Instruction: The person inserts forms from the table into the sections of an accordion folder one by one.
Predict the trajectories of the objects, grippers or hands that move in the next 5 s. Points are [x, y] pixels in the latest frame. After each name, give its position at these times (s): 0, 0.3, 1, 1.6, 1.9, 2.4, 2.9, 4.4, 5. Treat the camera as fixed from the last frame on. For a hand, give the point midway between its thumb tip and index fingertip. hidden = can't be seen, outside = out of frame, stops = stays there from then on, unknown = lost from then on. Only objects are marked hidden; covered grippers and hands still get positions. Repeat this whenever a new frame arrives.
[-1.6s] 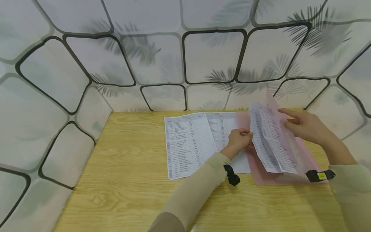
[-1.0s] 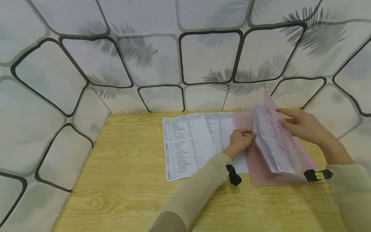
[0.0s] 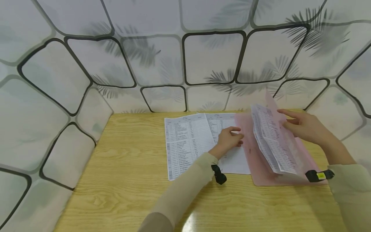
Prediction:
left hand: [242, 132] [234, 130] [207, 124] [180, 123] [172, 124] [165, 126] [163, 129] [166, 131] [167, 128]

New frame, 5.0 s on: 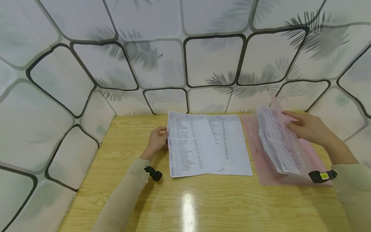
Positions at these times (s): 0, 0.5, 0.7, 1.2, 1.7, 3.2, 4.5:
printed paper form: [193, 144] [199, 141] [204, 141] [220, 141] [232, 143] [242, 140] [251, 143]
left hand: [169, 130] [174, 129] [179, 127] [194, 126] [205, 127] [213, 123] [225, 126]

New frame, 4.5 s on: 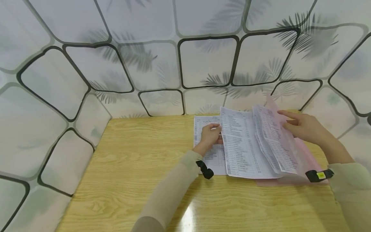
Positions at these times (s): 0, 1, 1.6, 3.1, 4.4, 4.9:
printed paper form: [247, 143] [251, 143] [251, 142] [247, 143] [252, 140] [254, 140]
left hand: [221, 126] [226, 129] [226, 128] [227, 135] [230, 132] [231, 131]

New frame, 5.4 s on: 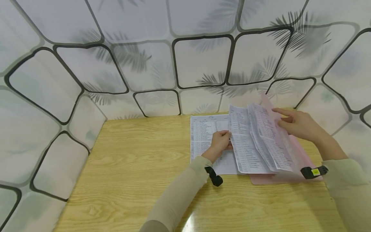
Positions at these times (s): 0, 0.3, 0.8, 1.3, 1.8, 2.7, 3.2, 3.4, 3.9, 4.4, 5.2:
printed paper form: [254, 140] [254, 141] [257, 141] [260, 141] [260, 141] [263, 142] [264, 143] [264, 143] hidden hidden hidden
left hand: [231, 132] [232, 133] [236, 134] [240, 135] [241, 135] [247, 137] [248, 138] [249, 138] [241, 136] [214, 129] [189, 134]

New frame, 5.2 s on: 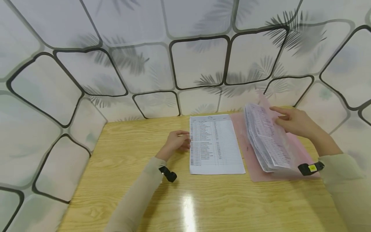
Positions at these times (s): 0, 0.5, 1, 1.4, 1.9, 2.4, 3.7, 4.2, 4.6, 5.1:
printed paper form: [215, 144] [215, 144] [218, 145] [217, 145] [216, 142] [215, 139] [217, 137] [219, 141] [224, 140] [224, 140]
left hand: [189, 135] [188, 136] [194, 140] [193, 140] [192, 138] [191, 136] [194, 134] [196, 136] [200, 135] [200, 137]

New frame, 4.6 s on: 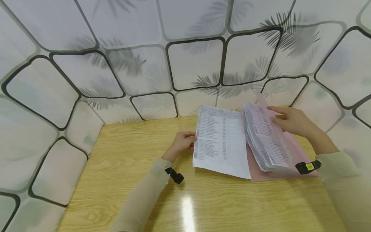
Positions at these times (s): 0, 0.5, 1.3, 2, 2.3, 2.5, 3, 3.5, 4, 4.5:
printed paper form: [221, 140] [221, 140] [230, 140] [243, 143] [247, 144] [251, 144] [253, 144] [256, 145] [258, 145] [259, 145]
left hand: [197, 136] [197, 137] [207, 139] [221, 142] [226, 143] [229, 143] [232, 142] [237, 142] [240, 142] [242, 143]

